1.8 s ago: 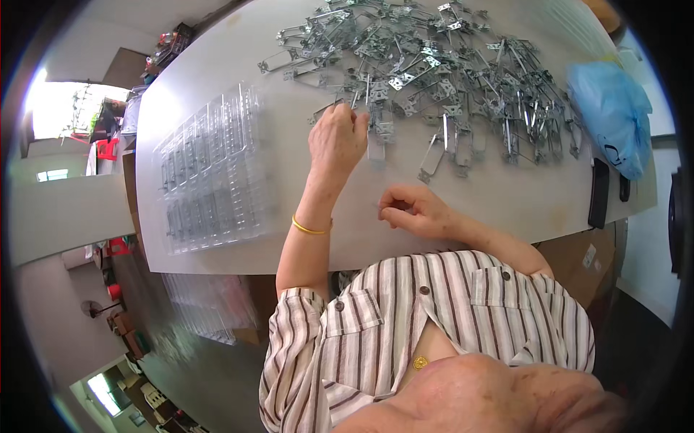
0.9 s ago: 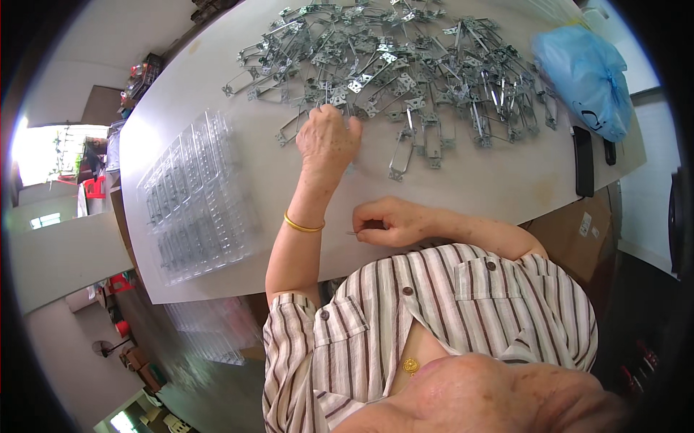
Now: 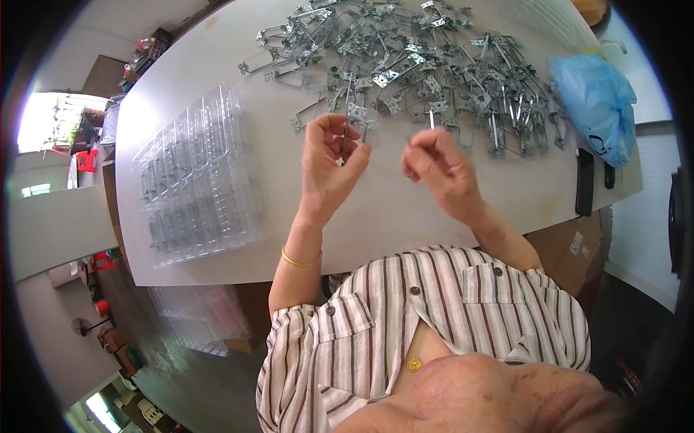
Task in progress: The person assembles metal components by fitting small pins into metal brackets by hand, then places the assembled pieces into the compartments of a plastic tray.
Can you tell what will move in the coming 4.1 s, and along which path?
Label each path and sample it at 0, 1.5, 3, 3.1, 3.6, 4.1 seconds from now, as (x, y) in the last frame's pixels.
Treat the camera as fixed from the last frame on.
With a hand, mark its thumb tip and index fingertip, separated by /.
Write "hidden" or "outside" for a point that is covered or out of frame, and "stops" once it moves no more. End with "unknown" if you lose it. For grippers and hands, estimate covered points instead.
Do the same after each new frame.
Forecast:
small metal pin: (410, 143) (381, 145) (388, 148) (389, 150) (389, 151) (412, 150)
metal bracket with hinged end plates: (351, 130) (362, 151) (365, 152) (367, 153) (379, 162) (385, 173)
left hand: (367, 144)/(348, 122) (364, 156)/(364, 162) (357, 153)/(360, 174) (359, 155)/(361, 175) (379, 172)/(372, 182) (383, 183)/(380, 196)
right hand: (407, 164)/(406, 161) (392, 153)/(398, 148) (397, 158)/(400, 156) (399, 159)/(401, 156) (399, 152)/(392, 156) (405, 137)/(409, 149)

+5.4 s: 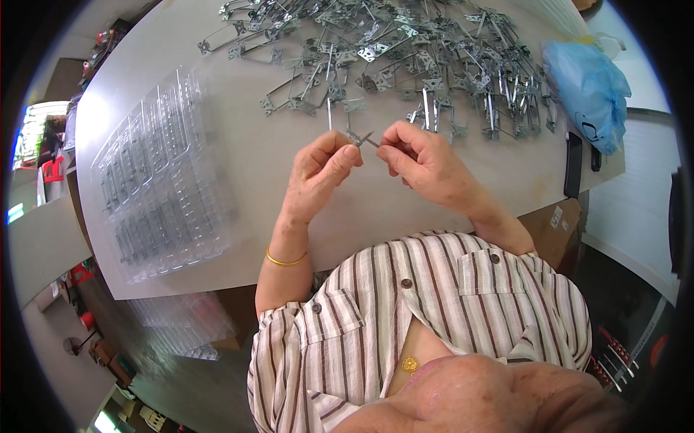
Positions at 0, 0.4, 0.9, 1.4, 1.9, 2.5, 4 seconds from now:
small metal pin: (372, 142) (370, 143) (399, 109) (388, 124) (352, 126) (355, 130) (360, 120)
metal bracket with hinged end plates: (357, 141) (361, 144) (357, 133) (334, 142) (334, 150) (341, 139) (326, 145)
left hand: (354, 147)/(355, 162) (353, 143)/(357, 159) (341, 145)/(341, 114) (323, 147)/(336, 112) (311, 130)/(353, 129) (338, 139)/(347, 131) (305, 125)/(348, 129)
right hand: (385, 151)/(389, 155) (383, 154)/(383, 148) (405, 119)/(397, 119) (394, 135)/(389, 138) (367, 133)/(366, 126) (371, 136)/(369, 122) (374, 133)/(370, 128)

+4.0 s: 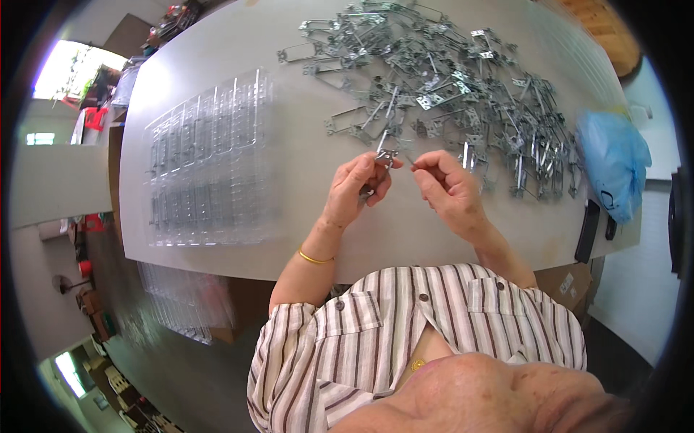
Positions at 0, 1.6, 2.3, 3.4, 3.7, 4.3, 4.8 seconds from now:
small metal pin: (410, 160) (413, 188) (402, 174) (404, 179) (411, 169) (432, 151) (455, 154)
metal bracket with hinged end plates: (376, 174) (406, 193) (382, 181) (381, 180) (387, 183) (405, 169) (427, 174)
left hand: (364, 153)/(397, 165) (402, 192)/(411, 195) (372, 162)/(397, 174) (375, 162)/(398, 172) (376, 157)/(402, 176) (378, 158)/(400, 173) (399, 174)/(407, 181)
right hand: (419, 173)/(416, 169) (417, 178)/(414, 190) (412, 182)/(407, 180) (411, 188)/(409, 189) (418, 178)/(418, 173) (438, 162)/(435, 155) (461, 159)/(456, 150)

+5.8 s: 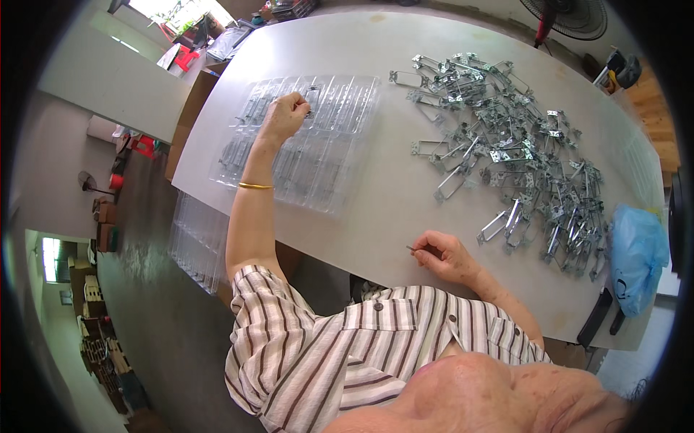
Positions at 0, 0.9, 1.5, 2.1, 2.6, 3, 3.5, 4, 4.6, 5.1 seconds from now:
small metal pin: (411, 248) (407, 249) (400, 256) (403, 255) (462, 201) (465, 195) (462, 196) (460, 201) (457, 210) (477, 205)
metal bracket with hinged end plates: (307, 105) (331, 108) hidden hidden hidden hidden hidden hidden hidden hidden
metal bracket with hinged end plates: (452, 182) (452, 182) (445, 178) (441, 185) (436, 189) (442, 200) (438, 199) (446, 199) (448, 213) (437, 205)
left hand: (306, 102)/(304, 107) (340, 110)/(331, 107) (443, 174)/(429, 170) (446, 178)/(442, 184) (437, 176)/(445, 176) (441, 183)/(455, 185) (444, 190)/(453, 188) (447, 202)/(451, 195) (449, 220)/(451, 210) (440, 197)/(449, 197)
right hand: (418, 256)/(419, 252) (416, 258)/(417, 253) (412, 264)/(412, 259) (414, 262)/(414, 260) (463, 214)/(462, 212) (469, 204)/(466, 205) (468, 208)/(468, 208) (466, 208)/(464, 199) (464, 214)/(462, 222) (479, 203)/(477, 207)

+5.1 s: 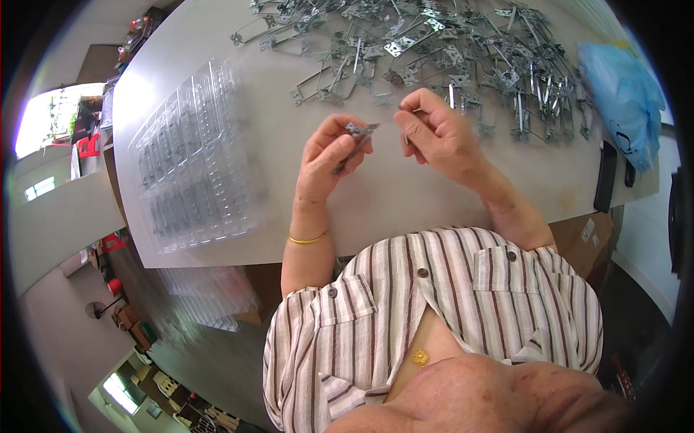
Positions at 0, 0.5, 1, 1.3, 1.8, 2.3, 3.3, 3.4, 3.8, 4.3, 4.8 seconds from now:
small metal pin: (400, 121) (377, 125) (379, 127) (379, 127) (392, 113) (379, 132) (384, 118) (392, 110) (397, 111) (384, 140) (385, 118)
metal bracket with hinged end plates: (355, 145) (350, 143) (361, 138) (369, 143) (356, 147) (370, 138) (345, 127) (349, 124) (361, 132) (363, 157) (359, 141)
left hand: (351, 138)/(365, 127) (341, 133)/(352, 122) (357, 146)/(362, 130) (362, 153)/(368, 139) (346, 135)/(358, 130) (367, 146)/(368, 134) (320, 140)/(334, 110) (324, 140)/(338, 111) (307, 147)/(352, 115) (342, 139)/(359, 154) (345, 136)/(359, 141)
right hand: (400, 118)/(402, 122) (391, 137)/(394, 137) (392, 139)/(394, 135) (393, 133)/(383, 132) (400, 122)/(402, 127) (389, 143)/(388, 148) (390, 130)/(387, 129) (393, 124)/(391, 122) (403, 120)/(410, 110) (397, 145)/(402, 135) (400, 129)/(402, 121)

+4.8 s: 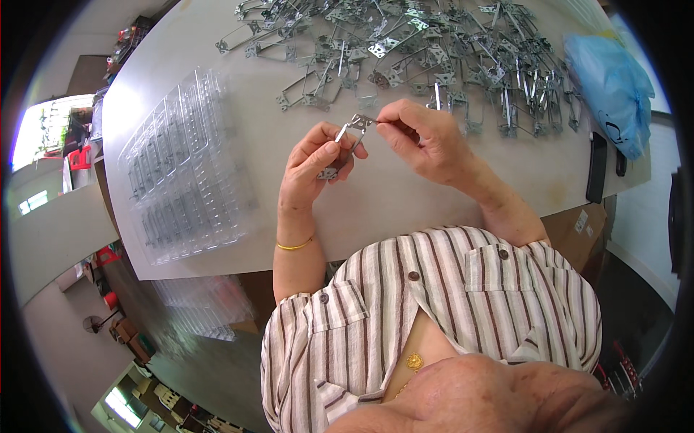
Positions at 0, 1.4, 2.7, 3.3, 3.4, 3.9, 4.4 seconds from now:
small metal pin: (371, 120) (399, 130) (368, 129) (388, 105) (383, 108) (367, 135) (369, 136)
metal bracket with hinged end plates: (345, 145) (372, 159) (354, 142) (366, 157) (349, 149) (354, 138) (346, 143)
left hand: (331, 141)/(345, 145) (365, 164)/(372, 171) (340, 151)/(352, 157) (355, 164)/(365, 172) (342, 153)/(354, 165) (339, 141)/(347, 148) (357, 152)/(346, 134)
right hand: (386, 131)/(388, 122) (389, 117)/(394, 126) (381, 139)/(379, 132) (387, 120)/(389, 127) (389, 117)/(390, 124) (379, 145)/(378, 148) (376, 137)/(371, 147)

